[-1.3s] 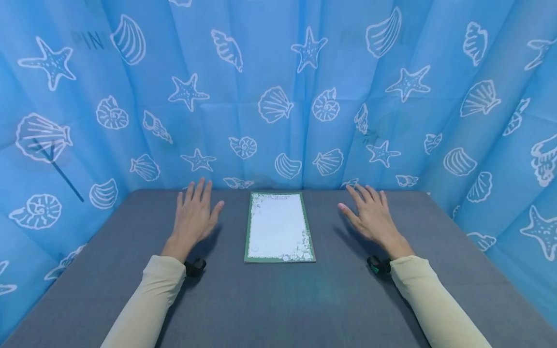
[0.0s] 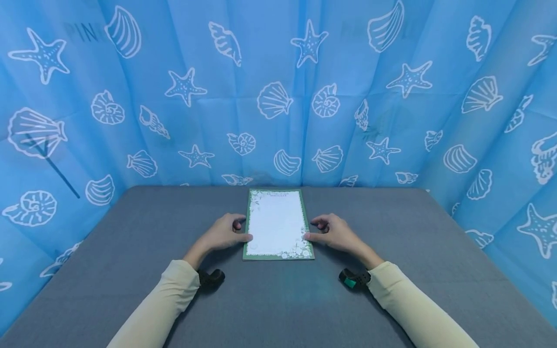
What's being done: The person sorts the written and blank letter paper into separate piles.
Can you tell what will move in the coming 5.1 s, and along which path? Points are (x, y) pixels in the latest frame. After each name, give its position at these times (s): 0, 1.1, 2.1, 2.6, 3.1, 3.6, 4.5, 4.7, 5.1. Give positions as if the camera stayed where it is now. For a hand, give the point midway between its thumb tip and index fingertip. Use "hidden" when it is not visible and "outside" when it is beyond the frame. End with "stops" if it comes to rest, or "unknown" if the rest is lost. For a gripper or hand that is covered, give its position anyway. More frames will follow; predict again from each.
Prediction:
green-bordered letter paper: (278, 223) (279, 216) (278, 209) (273, 203) (255, 198) (231, 197) (208, 219) (208, 221) (207, 224)
left hand: (254, 226) (257, 225) (254, 212) (247, 210) (230, 202) (207, 199) (186, 215) (185, 218) (182, 224)
right hand: (314, 230) (317, 235) (314, 227) (308, 225) (291, 220) (265, 216) (242, 232) (242, 236) (242, 238)

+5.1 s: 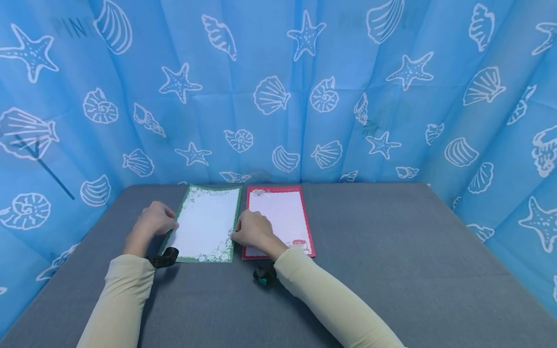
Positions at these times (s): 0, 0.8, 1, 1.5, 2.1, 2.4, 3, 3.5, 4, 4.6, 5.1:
blank red-bordered letter paper: (277, 220) (277, 220) (277, 220) (277, 220) (277, 220) (277, 220) (278, 221) (278, 222) (280, 218) (304, 197) (333, 198)
left hand: (180, 224) (186, 220) (203, 213) (242, 216) (258, 229) (257, 229) (258, 227) (256, 226) (260, 217) (279, 206) (308, 206)
right hand: (241, 237) (259, 224) (273, 220) (301, 213) (309, 221) (309, 223) (311, 220) (309, 219) (312, 212) (339, 194) (367, 190)

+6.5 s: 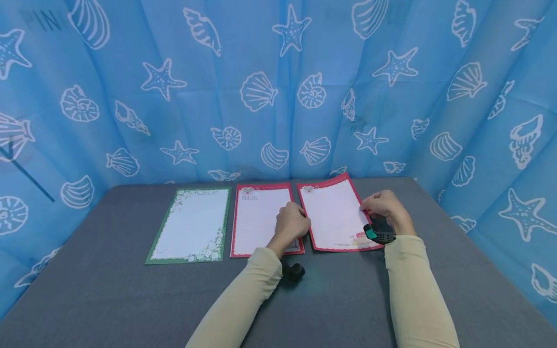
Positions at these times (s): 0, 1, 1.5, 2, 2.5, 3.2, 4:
left hand: (312, 219) (313, 222) (314, 224) (313, 226) (309, 209) (266, 205) (243, 209)
right hand: (367, 208) (367, 211) (369, 213) (370, 213) (362, 203) (334, 196) (305, 209)

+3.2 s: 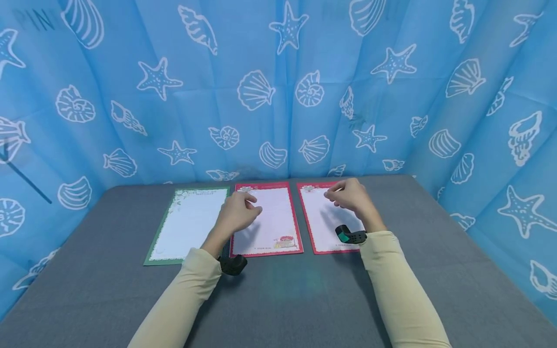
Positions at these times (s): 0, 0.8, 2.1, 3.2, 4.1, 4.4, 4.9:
written red-bordered letter paper: (265, 218) (265, 218) (264, 217) (247, 203) (197, 217) (194, 221) (193, 223)
left hand: (265, 205) (241, 209) (243, 210) (222, 199) (173, 210) (167, 217) (167, 224)
right hand: (333, 195) (303, 209) (296, 212) (282, 199) (235, 214) (233, 218) (229, 223)

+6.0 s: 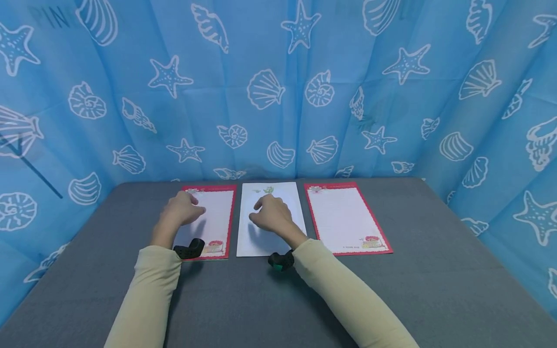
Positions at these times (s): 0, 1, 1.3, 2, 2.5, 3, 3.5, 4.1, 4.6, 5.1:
white letter paper with green floral corners: (272, 217) (272, 217) (272, 217) (271, 217) (272, 218) (279, 210) (291, 201) (315, 198) (332, 201) (336, 204)
left hand: (204, 208) (249, 208) (249, 208) (248, 212) (250, 208) (256, 202) (264, 195) (289, 192) (305, 195) (309, 200)
right hand: (258, 213) (302, 206) (303, 208) (304, 211) (303, 205) (310, 195) (324, 184) (347, 180) (362, 184) (369, 187)

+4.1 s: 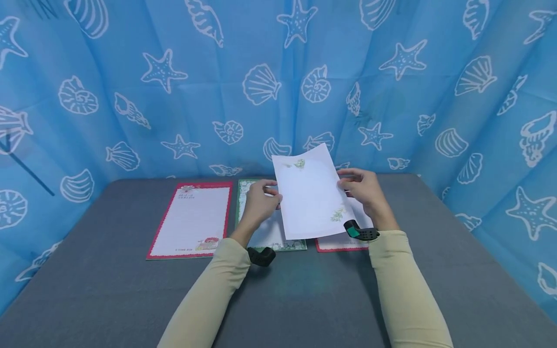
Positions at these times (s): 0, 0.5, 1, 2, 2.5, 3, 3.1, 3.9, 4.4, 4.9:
white letter paper with green floral corners: (312, 194) (328, 197) (333, 201) (336, 207) (337, 212) stops
left hand: (285, 189) (301, 192) (306, 197) (310, 203) (314, 205) (318, 207) (319, 207) (317, 201) (301, 191) (266, 195)
right hand: (344, 177) (358, 181) (365, 183) (367, 192) (369, 197) (370, 203) (370, 203) (360, 196) (341, 193) (319, 196)

